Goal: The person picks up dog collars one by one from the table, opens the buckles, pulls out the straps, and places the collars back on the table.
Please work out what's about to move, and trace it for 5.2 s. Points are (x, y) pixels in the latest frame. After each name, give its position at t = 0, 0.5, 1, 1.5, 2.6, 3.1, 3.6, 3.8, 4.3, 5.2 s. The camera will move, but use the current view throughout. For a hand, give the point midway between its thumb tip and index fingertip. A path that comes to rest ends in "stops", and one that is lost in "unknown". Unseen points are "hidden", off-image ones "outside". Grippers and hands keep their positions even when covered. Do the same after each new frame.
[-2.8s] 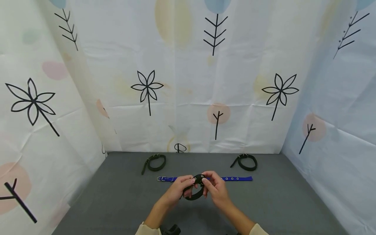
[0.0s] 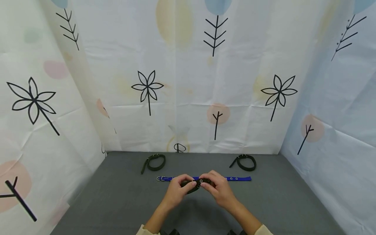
black dog collar: (195, 185) (195, 186) (194, 187) (194, 188) (201, 181) (201, 180) (200, 180) (200, 183) (202, 184) (200, 186)
right hand: (200, 183) (201, 183) (197, 186) (201, 183) (208, 174) (206, 175) (202, 179) (202, 179) (205, 175) (205, 177)

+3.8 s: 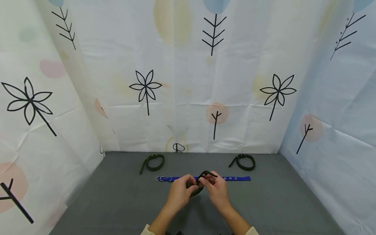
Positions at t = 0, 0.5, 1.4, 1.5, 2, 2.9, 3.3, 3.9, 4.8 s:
black dog collar: (199, 183) (201, 184) (198, 187) (198, 187) (195, 187) stops
left hand: (196, 187) (197, 187) (196, 185) (196, 185) (193, 182) stops
right hand: (201, 180) (204, 176) (204, 177) (203, 177) (196, 183) (197, 190) (197, 190) (198, 193) (197, 188)

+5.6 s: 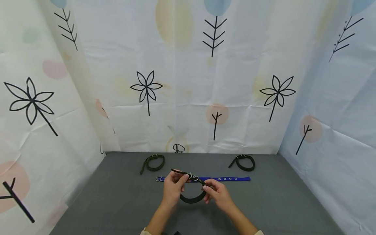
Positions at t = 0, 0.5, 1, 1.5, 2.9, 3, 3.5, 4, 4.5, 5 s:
black dog collar: (193, 188) (193, 191) (193, 193) (195, 194) (195, 198) (196, 199) (198, 206) (200, 197) (199, 188) (199, 187)
left hand: (187, 177) (188, 180) (188, 180) (187, 181) (186, 181) (186, 180) (187, 183) (165, 175) (152, 181) (153, 183)
right hand: (202, 188) (199, 186) (196, 185) (197, 186) (200, 188) (201, 189) (215, 183) (241, 180) (246, 188) (245, 188)

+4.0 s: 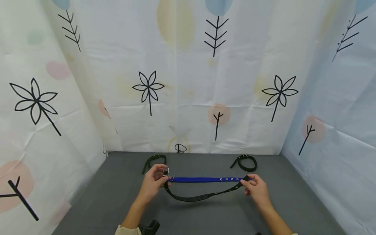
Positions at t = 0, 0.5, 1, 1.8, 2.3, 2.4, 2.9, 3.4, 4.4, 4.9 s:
black dog collar: (201, 197) (200, 188) stops
black dog collar: (246, 163) (246, 163) (246, 163) (246, 163) (246, 163) (246, 163) (246, 163) (245, 162) (241, 165) (233, 168)
left hand: (167, 175) (153, 181) (154, 182) (157, 182) (157, 183) stops
right hand: (243, 180) (247, 189) (247, 188) (247, 187) (251, 181) (251, 178) (255, 164) (249, 162) (248, 164) (241, 165)

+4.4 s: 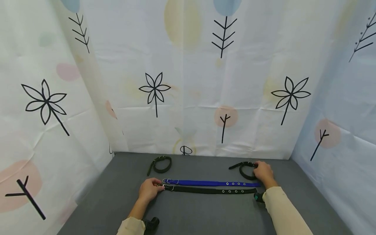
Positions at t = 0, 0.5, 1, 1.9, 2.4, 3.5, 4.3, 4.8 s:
black dog collar: (248, 170) (240, 172) (235, 172) (222, 188) (213, 192) (206, 196) (205, 198) (205, 200)
left hand: (160, 187) (160, 187) (162, 187) (164, 184) (185, 182) (200, 189) (205, 198) (204, 200)
right hand: (255, 168) (249, 170) (243, 167) (229, 180) (220, 184) (213, 187) (205, 194) (207, 195)

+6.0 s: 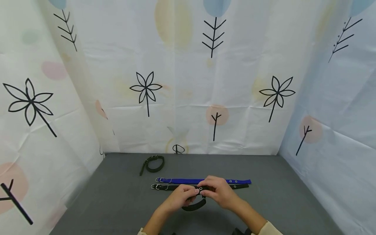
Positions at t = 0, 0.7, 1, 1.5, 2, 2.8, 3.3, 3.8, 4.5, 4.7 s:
black dog collar: (197, 198) (198, 193) (198, 190) (201, 187) (200, 182) (200, 180) (202, 185) (201, 187) (195, 188) (194, 189)
left hand: (194, 197) (192, 192) (192, 191) (195, 192) (197, 192) (198, 183) (199, 188) (199, 189) (193, 182) (192, 181)
right hand: (198, 192) (203, 179) (205, 175) (204, 176) (206, 176) (204, 177) (205, 173) (206, 174) (199, 185) (198, 188)

